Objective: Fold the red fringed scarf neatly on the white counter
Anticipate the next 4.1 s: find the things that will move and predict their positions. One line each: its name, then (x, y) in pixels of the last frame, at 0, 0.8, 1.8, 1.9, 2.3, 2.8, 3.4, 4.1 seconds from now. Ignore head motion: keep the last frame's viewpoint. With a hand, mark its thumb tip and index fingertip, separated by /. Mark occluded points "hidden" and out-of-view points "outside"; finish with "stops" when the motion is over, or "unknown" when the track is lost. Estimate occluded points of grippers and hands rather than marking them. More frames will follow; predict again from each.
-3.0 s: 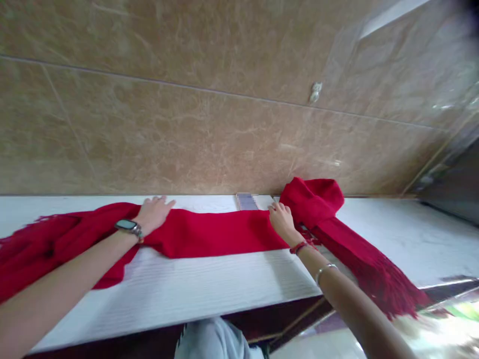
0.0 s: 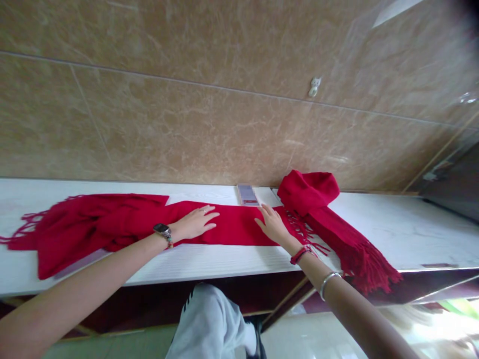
red fringed scarf: (168, 217) (182, 223) (174, 227) (158, 232) (163, 228) (170, 229) (172, 227) (167, 228)
left hand: (212, 224)/(217, 214) (161, 219)/(176, 212) unknown
right hand: (257, 218)/(258, 207) (260, 223)/(258, 216) (264, 224)/(262, 220) (264, 224)/(263, 219) (266, 224)/(262, 220) (255, 218)/(255, 222) (187, 255)/(179, 247) (188, 256)/(177, 247)

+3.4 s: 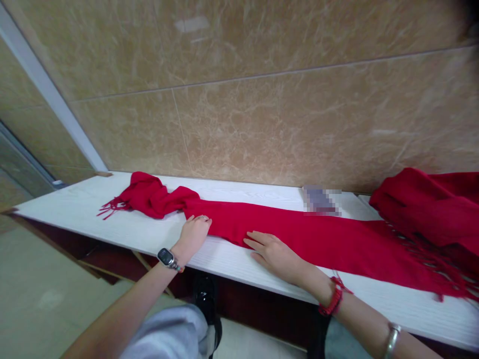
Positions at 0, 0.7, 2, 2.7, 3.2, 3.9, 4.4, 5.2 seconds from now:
red fringed scarf: (236, 221) (231, 221) (241, 222) (244, 220) (247, 220) (247, 221) (234, 221) (229, 221)
left hand: (203, 226)/(212, 224) (179, 196)/(183, 198) (238, 243)/(241, 227) (233, 237)/(241, 236) (240, 238)/(241, 238) (234, 239)/(242, 243) (233, 259)/(248, 251) (232, 261)/(246, 254)
right hand: (252, 254)/(243, 243) (252, 255)/(240, 243) (259, 257)/(249, 241) (267, 247)/(254, 241) (263, 245)/(261, 243) (262, 252)/(260, 254) (251, 201)/(253, 203) (242, 206)/(243, 205)

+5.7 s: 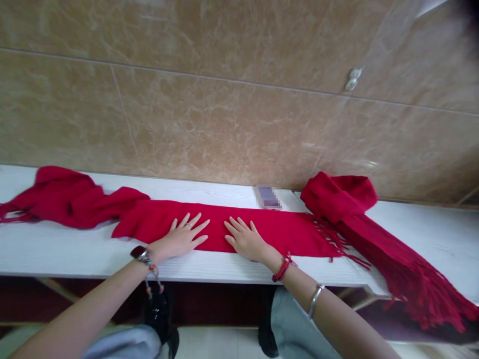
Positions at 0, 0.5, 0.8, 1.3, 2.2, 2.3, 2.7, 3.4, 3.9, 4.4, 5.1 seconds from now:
red fringed scarf: (196, 223) (192, 223) (194, 226) (198, 226) (193, 225) (196, 225) (221, 212) (226, 217) (217, 219) (211, 220) (209, 218)
left hand: (205, 238)/(210, 222) (202, 237)/(205, 220) (220, 215)/(221, 207) (225, 209)/(221, 209) (231, 208)/(231, 206) (234, 204)/(233, 203) (270, 175)/(268, 174) (308, 216)/(312, 210) (297, 253)/(296, 233) (306, 254)/(301, 236) (289, 237)/(291, 234)
right hand: (227, 238)/(225, 223) (305, 235)/(302, 224) (263, 243)/(260, 228) (238, 243)/(234, 242) (231, 248)/(227, 249) (234, 247)/(228, 246) (285, 222)/(270, 209) (332, 246)/(320, 235) (341, 245)/(321, 232) (317, 244)/(307, 239) (316, 239)/(310, 240)

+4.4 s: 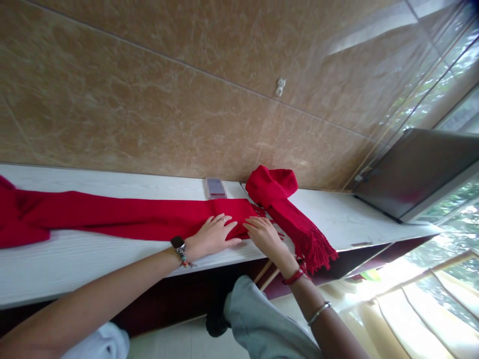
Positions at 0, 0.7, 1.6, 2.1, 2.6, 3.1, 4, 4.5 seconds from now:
red fringed scarf: (138, 218) (137, 216) (136, 215) (133, 214) (136, 218) (133, 220) (129, 222) (112, 216)
left hand: (238, 240)/(237, 224) (226, 227)/(228, 223) (234, 223)/(235, 213) (218, 215)/(226, 210) (209, 234)/(224, 230) (209, 241)/(228, 234) (224, 217)/(221, 205) (192, 218)/(189, 201)
right hand: (249, 229)/(242, 226) (248, 225)/(244, 227) (246, 218)/(244, 226) (248, 217)/(247, 223) (255, 231)/(246, 231) (261, 237)/(247, 233) (230, 213)/(229, 206) (226, 203)/(231, 194)

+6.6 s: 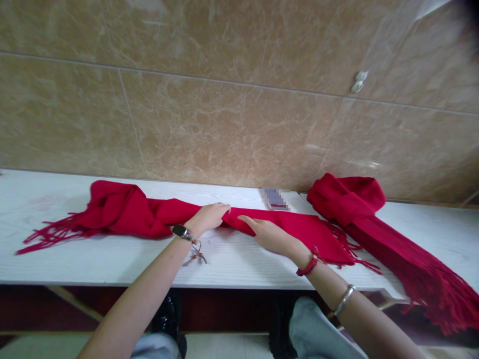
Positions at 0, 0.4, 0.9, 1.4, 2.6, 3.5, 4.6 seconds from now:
red fringed scarf: (223, 217) (226, 217) (226, 217) (228, 217) (230, 223) (228, 226) (218, 223)
left hand: (218, 215)/(229, 216) (218, 213)/(229, 214) (220, 213)/(228, 215) (224, 216)/(228, 216) (227, 237)/(233, 240) (226, 251)/(235, 252) (220, 249)/(222, 251)
right hand: (256, 232)/(239, 218) (257, 230)/(246, 233) (239, 232)/(237, 231) (245, 225)/(239, 227) (269, 252)/(258, 233) (269, 245)/(261, 232) (233, 206)/(230, 208)

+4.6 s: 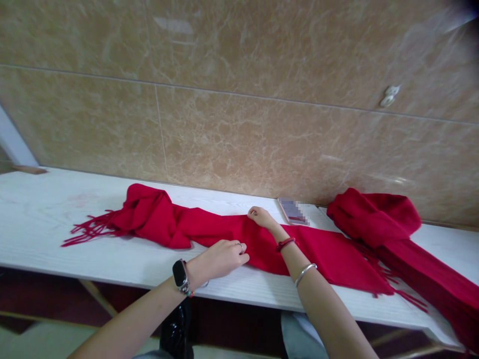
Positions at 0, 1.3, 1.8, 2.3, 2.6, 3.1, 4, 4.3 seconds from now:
left hand: (240, 259)/(242, 261) (222, 229)/(232, 227) (225, 223)/(229, 227) (227, 247)/(229, 250) (223, 254)/(226, 258) (219, 250)/(228, 254) (219, 248)/(225, 251) unknown
right hand: (251, 215)/(248, 216) (245, 216)/(244, 216) (245, 217)/(244, 216) (245, 217)/(244, 217) (247, 216)/(245, 216) (234, 214)/(233, 215) (229, 210)/(227, 208) (237, 239)/(235, 225)

